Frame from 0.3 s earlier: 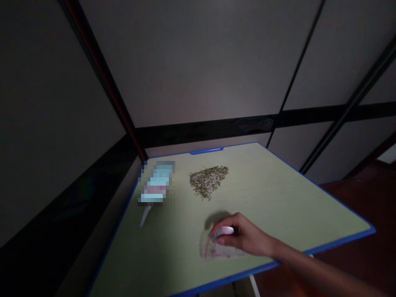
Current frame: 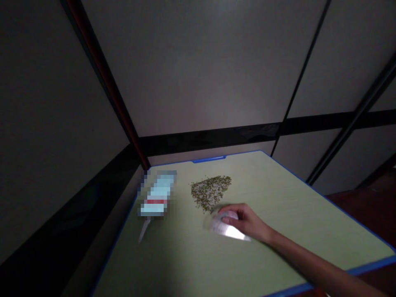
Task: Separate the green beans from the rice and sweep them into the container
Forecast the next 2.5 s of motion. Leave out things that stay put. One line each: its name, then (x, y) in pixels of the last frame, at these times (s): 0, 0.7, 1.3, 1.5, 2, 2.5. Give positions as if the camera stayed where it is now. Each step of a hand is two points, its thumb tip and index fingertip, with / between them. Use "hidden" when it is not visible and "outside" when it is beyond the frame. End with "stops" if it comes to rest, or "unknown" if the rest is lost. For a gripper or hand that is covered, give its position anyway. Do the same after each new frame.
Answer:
clear plastic protractor: (228, 225) (240, 177) (241, 179) stops
right hand: (222, 222)/(217, 217) (240, 173)/(238, 170) (242, 175)/(240, 172) (242, 175)/(240, 172) (242, 175)/(241, 171) (240, 180)/(240, 173)

